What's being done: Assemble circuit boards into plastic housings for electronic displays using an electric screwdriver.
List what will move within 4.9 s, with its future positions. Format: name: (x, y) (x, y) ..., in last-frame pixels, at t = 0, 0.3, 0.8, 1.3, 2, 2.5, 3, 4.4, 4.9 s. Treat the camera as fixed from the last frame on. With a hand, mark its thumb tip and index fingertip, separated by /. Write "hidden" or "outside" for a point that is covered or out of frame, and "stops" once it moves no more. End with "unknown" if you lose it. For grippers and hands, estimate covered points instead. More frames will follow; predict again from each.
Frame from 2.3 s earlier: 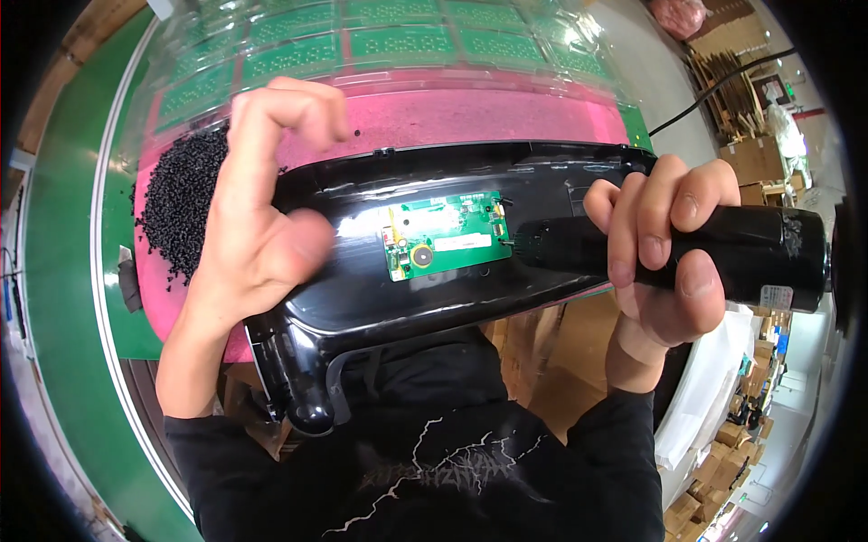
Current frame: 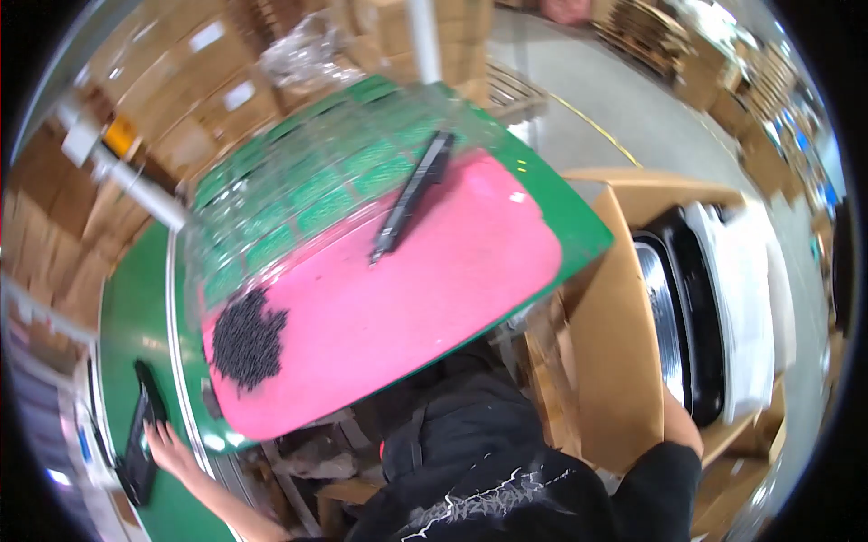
black plastic housing with circuit board: (141, 436) (148, 457) stops
black plastic housing: (659, 325) (700, 268) (557, 250) (463, 320) (429, 312) (427, 306) (426, 309) (402, 313) (402, 313)
green circuit board: hidden hidden (359, 96) (359, 96) (359, 96) (355, 96) (359, 95) (329, 329) (322, 288)
left hand: (148, 424)/(147, 413) (167, 399)/(170, 390) (321, 286)/(319, 270) (345, 244)/(345, 238) (341, 302)/(328, 297) (339, 297)/(326, 291) (337, 299)/(326, 293) (345, 381)/(356, 335) (327, 353)/(322, 298)
right hand: (567, 262)/(577, 252) (662, 293)/(669, 288) (591, 300)/(597, 296) (486, 359)/(484, 356) (393, 106)/(392, 99) (393, 105)/(381, 85) (394, 111)/(384, 99) (406, 311)/(398, 306) (411, 322)/(382, 267)

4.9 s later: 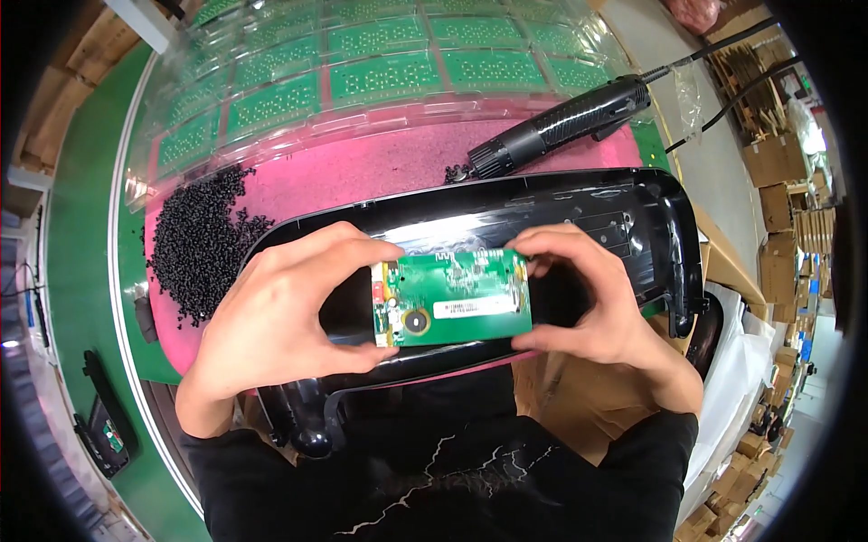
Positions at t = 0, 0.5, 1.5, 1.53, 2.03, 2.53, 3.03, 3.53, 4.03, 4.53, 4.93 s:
black plastic housing: (475, 264) (475, 264) (475, 264) (475, 264) (463, 268) (456, 265) (439, 262) stops
green circuit board: (452, 297) (436, 273) (422, 273) (421, 271) (427, 254) stops
black electric screwdriver: (559, 127) (559, 127) (559, 127) (559, 127) (551, 76) (583, 149) (548, 140) (574, 206) (621, 237) (614, 247) (612, 247)
left hand: (376, 346)/(397, 255) (372, 332)/(380, 247) (367, 331)/(378, 242) (369, 329)/(380, 240) (400, 342)/(387, 213) (403, 305)/(382, 232) (370, 252)/(356, 225) (347, 253)/(359, 232) (385, 253)/(388, 236) stops
right hand: (516, 340)/(518, 251) (505, 305)/(501, 233) (545, 255)/(545, 170) (564, 229)/(569, 145) (518, 77)/(542, 53) (626, 32)/(575, 35) (632, 91)/(585, 46) (690, 181)/(650, 90) (758, 264)/(749, 180) (754, 299)/(757, 207) (745, 316)/(753, 215)

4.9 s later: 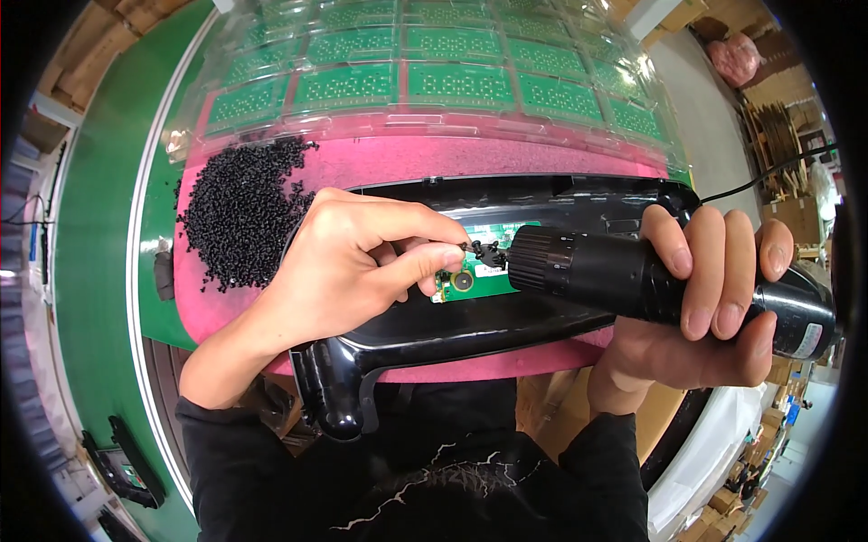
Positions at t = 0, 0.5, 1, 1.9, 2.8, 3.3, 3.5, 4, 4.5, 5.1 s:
black electric screwdriver: (662, 282) (698, 278) (679, 240) (670, 202) (615, 290) (565, 209) (536, 180) (561, 312) (629, 329) (614, 356)
left hand: (453, 252)/(464, 238) (435, 240)/(437, 240) (447, 293)/(444, 280) (430, 283)/(438, 268) (418, 228)/(425, 217) (341, 317)/(338, 303) (340, 313)/(337, 310) (397, 271)/(392, 257) (438, 279)/(449, 257) (441, 257)/(454, 236)
right hand: (764, 340)/(776, 269) (764, 303)/(762, 236) (701, 223)/(689, 167) (653, 191)/(627, 137) (725, 280)/(689, 173) (547, 205)/(526, 133) (483, 215)/(472, 138) (662, 323)/(633, 217) (748, 371)/(739, 274) (682, 415)/(679, 286)

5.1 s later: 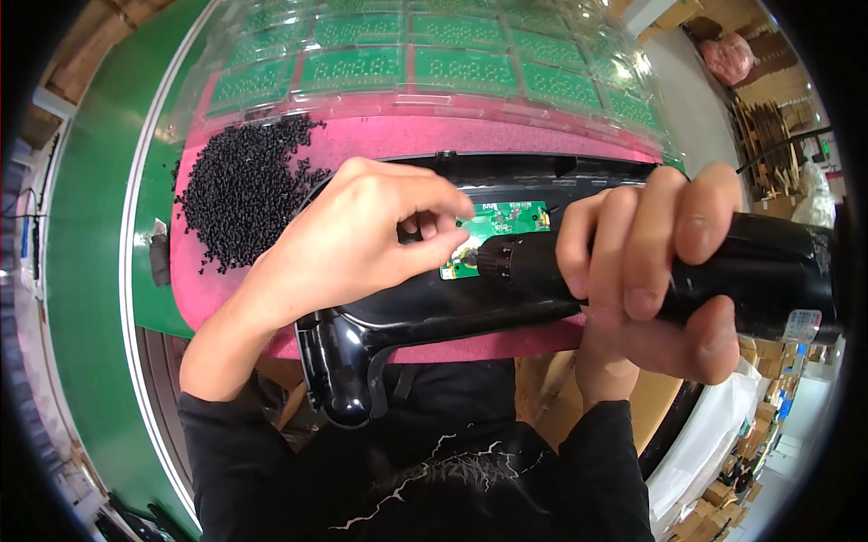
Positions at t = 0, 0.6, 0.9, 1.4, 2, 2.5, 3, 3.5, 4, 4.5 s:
black electric screwdriver: (658, 271) (630, 266) (626, 242) (660, 276) (710, 257) (695, 243) (692, 258) (693, 257) (691, 253) (689, 249)
left hand: (449, 231)/(461, 211) (438, 202)/(452, 190) (450, 212)/(428, 216) (450, 269)/(452, 244) (374, 162)/(362, 125) (404, 162)/(404, 143) (403, 169)/(394, 151) (401, 178)/(396, 149) stops
right hand: (712, 348)/(693, 230) (589, 336)/(583, 219) (547, 332)/(539, 209) (742, 370)/(718, 259) (745, 279)/(706, 195) (715, 248)/(680, 189) (736, 279)/(709, 211) (739, 281)/(709, 205) (734, 274)/(700, 198) (722, 262)/(683, 196)

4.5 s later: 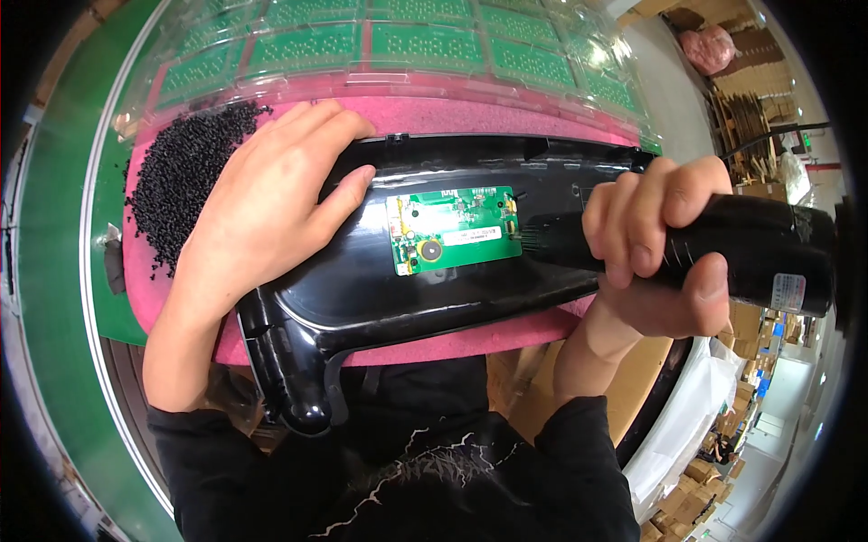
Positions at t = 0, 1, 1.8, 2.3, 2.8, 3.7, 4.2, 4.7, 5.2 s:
black plastic housing: (457, 241) (455, 276) hidden hidden hidden (34, 358) stops
black plastic housing: hidden hidden hidden (619, 378) (614, 389) (512, 287) (514, 270) (483, 261) (483, 261)
green circuit board: (454, 230) (455, 271) (15, 289) hidden hidden (39, 358) stops
green circuit board: hidden hidden hidden hidden hidden outside outside outside (520, 416)
black electric screwdriver: (678, 245) (616, 125) stops
left hand: (355, 170)/(355, 132) (366, 222)/(355, 197) (39, 360)/(40, 324) (43, 183)/(40, 181) unknown
right hand: (723, 269)/(677, 188) (669, 330)/(675, 220) (578, 499)/(612, 493) (667, 325)/(692, 312) (615, 355)/(620, 361) (448, 48)/(481, 54) outside (593, 134)/outside (535, 377)/(562, 356)

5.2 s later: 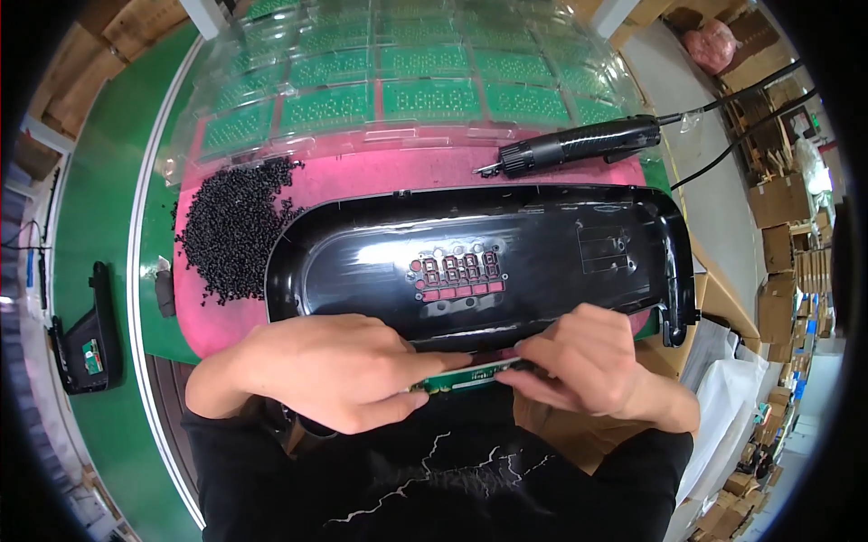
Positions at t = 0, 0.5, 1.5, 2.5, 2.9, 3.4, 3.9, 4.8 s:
green circuit board: (464, 377) (476, 312) (452, 297) (449, 257) (453, 260) (455, 266) (412, 263) (412, 263)
black electric screwdriver: (578, 145) (578, 145) (578, 145) (578, 145) (578, 145) (578, 145) (578, 145) (555, 152)
left hand: (407, 402)/(466, 361) (417, 376)/(442, 280) (386, 353)/(399, 275) (382, 317)/(398, 240) (385, 316)/(400, 242) (396, 317)/(410, 238) (307, 176)/(298, 164) (331, 180)/(326, 170)
right hand: (510, 368)/(528, 346) (556, 299)/(551, 298) (511, 342)/(508, 271) (505, 298)/(506, 232) (507, 298)/(509, 233) (515, 301)/(515, 233) (645, 180)/(664, 131) (644, 115)/(618, 68)

